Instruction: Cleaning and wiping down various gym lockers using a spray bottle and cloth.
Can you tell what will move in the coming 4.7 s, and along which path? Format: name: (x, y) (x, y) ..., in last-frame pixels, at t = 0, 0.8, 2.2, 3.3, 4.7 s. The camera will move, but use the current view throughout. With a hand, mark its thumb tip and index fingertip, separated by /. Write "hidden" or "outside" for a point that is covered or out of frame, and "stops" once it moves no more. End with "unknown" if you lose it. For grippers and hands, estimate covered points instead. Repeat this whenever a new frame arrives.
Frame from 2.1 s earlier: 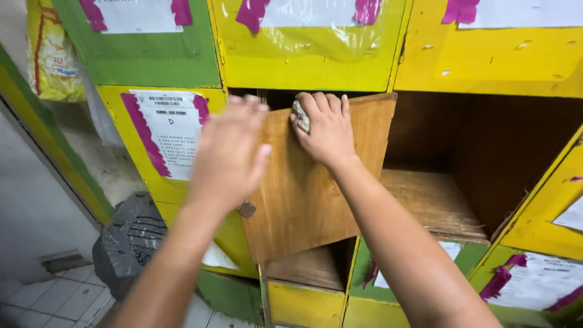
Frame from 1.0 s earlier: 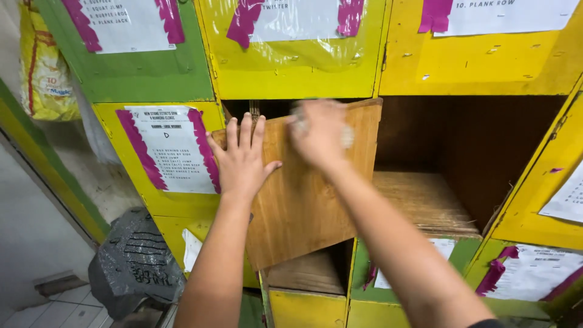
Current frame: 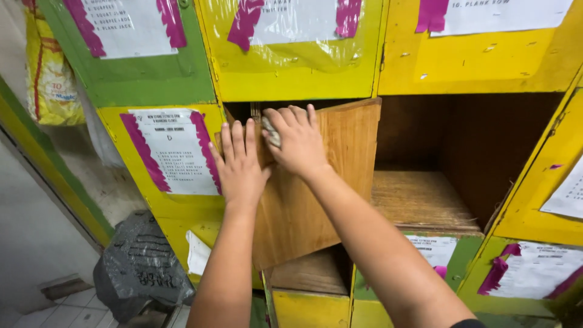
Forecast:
beige cleaning cloth: (271, 133) (277, 131) (299, 123) (300, 116) (294, 171)
yellow wooden locker door with leg training sheet: (305, 187) (311, 184) (308, 184) (316, 181) (307, 180)
left hand: (267, 166)/(249, 123) (271, 160)/(250, 122) (277, 166)/(248, 123) (280, 162)/(252, 118) (265, 156)/(251, 122)
right hand: (267, 133)/(273, 110) (273, 130)/(277, 111) (292, 122)/(297, 107) (293, 114)/(301, 105) (279, 169)/(288, 141)

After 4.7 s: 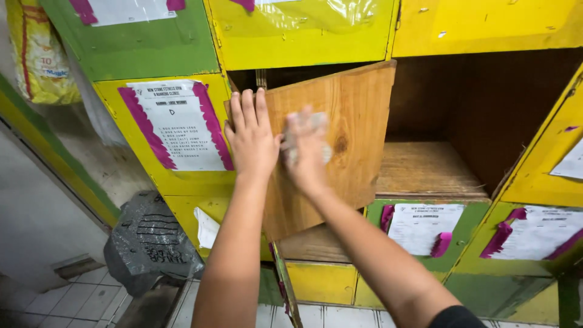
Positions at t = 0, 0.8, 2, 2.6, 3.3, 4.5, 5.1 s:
beige cleaning cloth: (305, 141) (308, 164) (498, 276) outside outside (581, 156) (464, 223)
yellow wooden locker door with leg training sheet: (319, 150) (333, 159) (428, 209) (473, 190) (469, 153) (462, 130) (473, 141)
left hand: (274, 127)/(259, 90) (287, 140)/(281, 107) (531, 247)/(553, 182) outside outside (531, 154)/(574, 124) (446, 228)/(456, 192)
right hand: (289, 140)/(298, 110) (258, 180)/(287, 145) (475, 284)/(532, 253) outside outside (577, 175)/outside (468, 231)/(476, 203)

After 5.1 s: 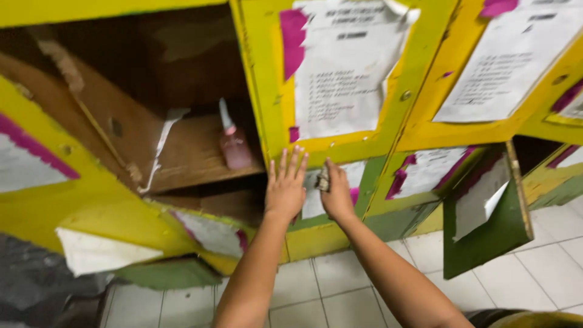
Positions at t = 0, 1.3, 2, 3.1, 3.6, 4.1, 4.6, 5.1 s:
beige cleaning cloth: (322, 179) (252, 221) (260, 208) (235, 210) (236, 213) (234, 220) (228, 210) (190, 195)
yellow locker door with small pink-taped sheet: (210, 235) (204, 219) (203, 213) (189, 217) (193, 222) (190, 219) (197, 222) (197, 222)
left hand: (302, 189)/(305, 153) (242, 223)/(247, 191) (241, 206)/(242, 180) (221, 217)/(227, 191) (219, 214)/(230, 192) (217, 220)/(226, 195) (210, 214)/(214, 188) (186, 194)/(186, 187)
right hand: (326, 186)/(330, 158) (255, 228)/(253, 201) (258, 216)/(258, 186) (232, 216)/(242, 189) (231, 219)/(240, 191) (233, 227)/(243, 194) (224, 216)/(237, 195) (191, 191)/(195, 185)

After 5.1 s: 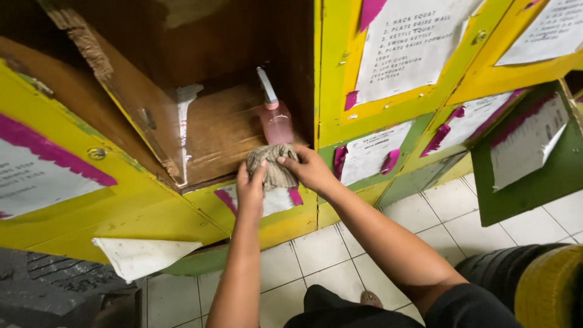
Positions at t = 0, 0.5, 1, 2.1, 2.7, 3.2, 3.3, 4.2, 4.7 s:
beige cleaning cloth: (272, 165) (284, 173) (292, 170) (380, 226) (462, 253) (467, 262) (435, 246) (295, 188) (259, 197)
pink spray bottle: (275, 120) (275, 120) (275, 120) (275, 120) (275, 120) (275, 120) (275, 120) (275, 120) (292, 108)
left hand: (265, 164)/(259, 158) (262, 162)/(253, 158) (264, 155)/(269, 153) (362, 211)/(364, 200) (425, 213)/(412, 201) (445, 250)/(437, 227) (425, 232)/(415, 216) (287, 193)/(282, 178) (256, 189)/(252, 179)
right hand: (280, 159)/(281, 152) (302, 157)/(297, 157) (332, 175)/(325, 167) (410, 246)/(413, 231) (538, 249)/(516, 243) (503, 253)/(479, 233) (486, 256)/(469, 228) (307, 155)/(318, 133) (281, 92)/(290, 75)

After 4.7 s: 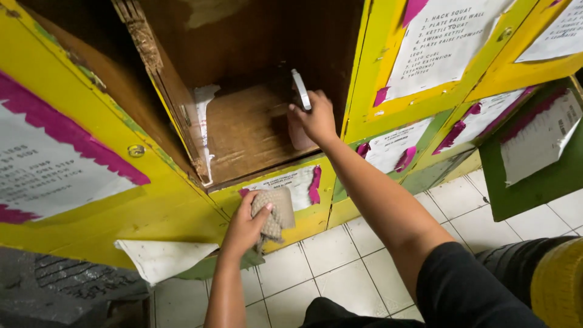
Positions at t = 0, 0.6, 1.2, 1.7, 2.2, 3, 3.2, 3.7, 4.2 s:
beige cleaning cloth: (272, 212) (269, 192) (257, 198) (203, 274) outside (346, 244) (379, 209) (417, 151) (431, 87)
pink spray bottle: (302, 123) (320, 225) (313, 164) hidden hidden (303, 130) stops
left hand: (270, 205)/(265, 194) (253, 181)/(260, 172) (240, 192)/(241, 183) (180, 276)/(174, 267) outside (331, 241)/(323, 229) (364, 204)/(356, 197) (410, 114)/(410, 110) (392, 72)/(381, 69)
right hand: (292, 109)/(301, 93) (298, 207)/(302, 188) (305, 142)/(314, 123) unknown

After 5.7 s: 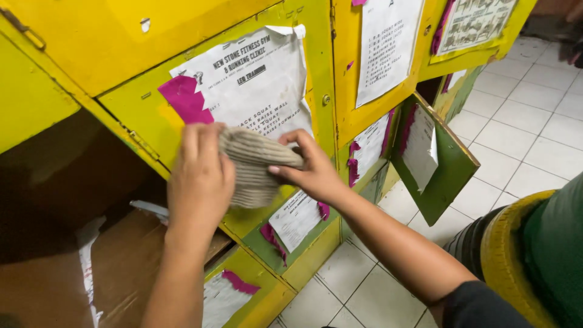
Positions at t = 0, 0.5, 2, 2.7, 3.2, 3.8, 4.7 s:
beige cleaning cloth: (255, 166) (196, 134) (165, 165) (178, 231) (212, 230) (229, 226) (242, 229)
left hand: (227, 155)/(221, 125) (189, 123)/(177, 90) (205, 178)/(214, 142) (206, 249)/(220, 223) (236, 249)/(250, 223) (251, 242)/(263, 220) (250, 235)/(258, 213)
right hand: (273, 169)/(279, 145) (195, 168)/(197, 116) (209, 188)/(210, 173) (212, 257)/(212, 243) (239, 254)/(241, 244) (254, 242)/(259, 232) (259, 245)/(258, 228)

